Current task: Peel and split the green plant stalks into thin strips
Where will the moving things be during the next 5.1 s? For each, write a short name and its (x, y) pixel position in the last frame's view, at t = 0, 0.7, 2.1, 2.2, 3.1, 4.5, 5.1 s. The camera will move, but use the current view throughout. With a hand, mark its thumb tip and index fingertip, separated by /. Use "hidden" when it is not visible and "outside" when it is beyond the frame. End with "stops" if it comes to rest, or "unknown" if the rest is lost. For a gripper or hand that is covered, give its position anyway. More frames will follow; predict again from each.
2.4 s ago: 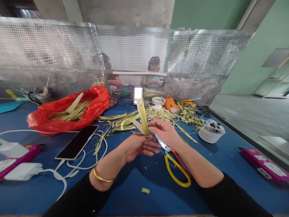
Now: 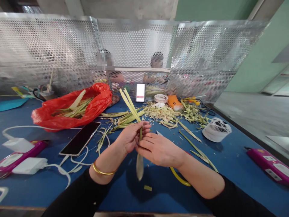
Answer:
pale green split leaf stalk: (140, 130) (155, 132) (153, 129) (152, 130) (151, 133) (146, 128) (143, 126)
left hand: (144, 123)/(148, 123) (159, 133)/(163, 136) (159, 134)/(159, 133) (158, 132)/(159, 134) (156, 140)/(159, 144) (148, 122)/(154, 127) (147, 122)/(150, 121)
right hand: (142, 151)/(138, 150) (159, 119)/(159, 123) (157, 122)/(162, 126) (155, 125)/(160, 128) (155, 128)/(150, 123) (147, 142)/(142, 145) (148, 135)/(151, 139)

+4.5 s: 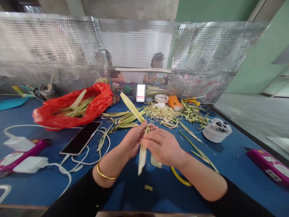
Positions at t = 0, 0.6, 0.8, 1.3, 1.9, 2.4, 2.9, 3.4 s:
pale green split leaf stalk: (146, 128) (144, 126) (144, 126) (155, 135) (154, 130) (150, 127) (147, 127) (157, 135)
left hand: (149, 122)/(155, 127) (148, 122)/(150, 121) (149, 124)/(151, 125) (160, 143)/(164, 145) (155, 131)/(161, 133) (151, 125)/(156, 127) (148, 123)/(153, 125) (165, 141)/(167, 146)
right hand: (147, 142)/(143, 145) (149, 134)/(151, 139) (157, 131)/(158, 135) (152, 127)/(154, 132) (157, 120)/(159, 125) (158, 121)/(156, 122) (163, 128)/(159, 129) (154, 128)/(158, 134)

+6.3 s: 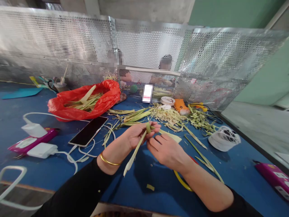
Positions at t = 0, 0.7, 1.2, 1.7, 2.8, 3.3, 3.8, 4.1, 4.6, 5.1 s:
pale green split leaf stalk: (149, 128) (157, 131) (158, 129) (157, 129) (160, 126) (157, 128) (163, 132) (158, 126) (157, 128) (152, 124)
right hand: (150, 146)/(149, 145) (166, 126)/(165, 128) (162, 125)/(163, 131) (164, 125)/(163, 129) (165, 124)/(165, 129) (162, 131)/(157, 128) (167, 130)/(165, 133) (167, 127)/(166, 130) (164, 128)/(165, 123) (161, 133)/(159, 129)

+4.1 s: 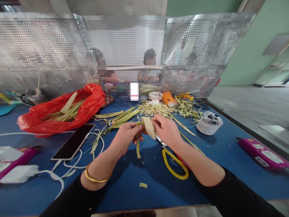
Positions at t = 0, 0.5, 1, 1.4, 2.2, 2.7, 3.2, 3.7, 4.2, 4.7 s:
pale green split leaf stalk: (144, 124) (142, 127) (137, 123) (138, 123) (142, 124) stops
left hand: (146, 126)/(147, 131) (147, 130)/(146, 134) (142, 123)/(140, 128) (143, 123)/(142, 128) (145, 126)/(141, 126) stops
right hand: (153, 124)/(153, 127) (149, 126)/(150, 120) (147, 131)/(145, 128) (149, 126)/(147, 125) (150, 122)/(149, 126) (150, 124)/(150, 119) (151, 123)/(148, 119) (152, 121)/(148, 118) (149, 123)/(148, 122) (148, 125)/(147, 127)

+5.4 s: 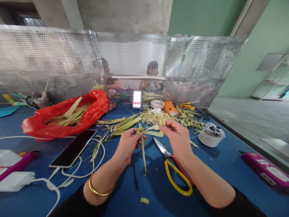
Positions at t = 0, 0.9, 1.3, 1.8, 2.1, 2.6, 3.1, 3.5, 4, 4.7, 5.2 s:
pale green split leaf stalk: (142, 131) (148, 134) (148, 135) (147, 138) (147, 138) (144, 133) (143, 129) (143, 129) (143, 130) (148, 132) (149, 133)
left hand: (145, 131)/(143, 133) (154, 138)/(150, 134) (156, 139)/(151, 136) (155, 144)/(151, 139) (154, 145)/(151, 139) (151, 135)/(146, 133) (148, 131)/(144, 129) (149, 131)/(146, 128) (149, 132)/(145, 129) (152, 136)/(149, 134) (153, 137)/(151, 134)
right hand: (159, 125)/(160, 125) (153, 132)/(152, 133) (151, 134)/(151, 137) (152, 136)/(152, 139) (151, 136)/(152, 140) (150, 136)/(151, 132) (154, 132)/(150, 133) (153, 133)/(150, 134) (151, 135)/(150, 136) (155, 131)/(153, 133) (155, 135)/(153, 136)

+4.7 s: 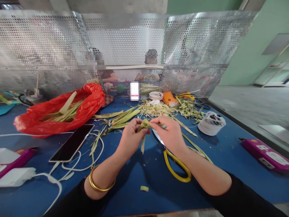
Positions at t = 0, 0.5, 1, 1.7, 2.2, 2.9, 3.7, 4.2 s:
pale green split leaf stalk: (145, 124) (146, 125) (146, 126) (150, 133) (153, 134) (143, 124) (145, 124) (149, 130)
left hand: (149, 128)/(146, 125) (151, 129)/(148, 126) (150, 131)/(150, 128) (151, 137)/(152, 137) (153, 141)/(152, 145) (146, 128)/(148, 132) (151, 129)/(149, 132) (152, 135)/(153, 135)

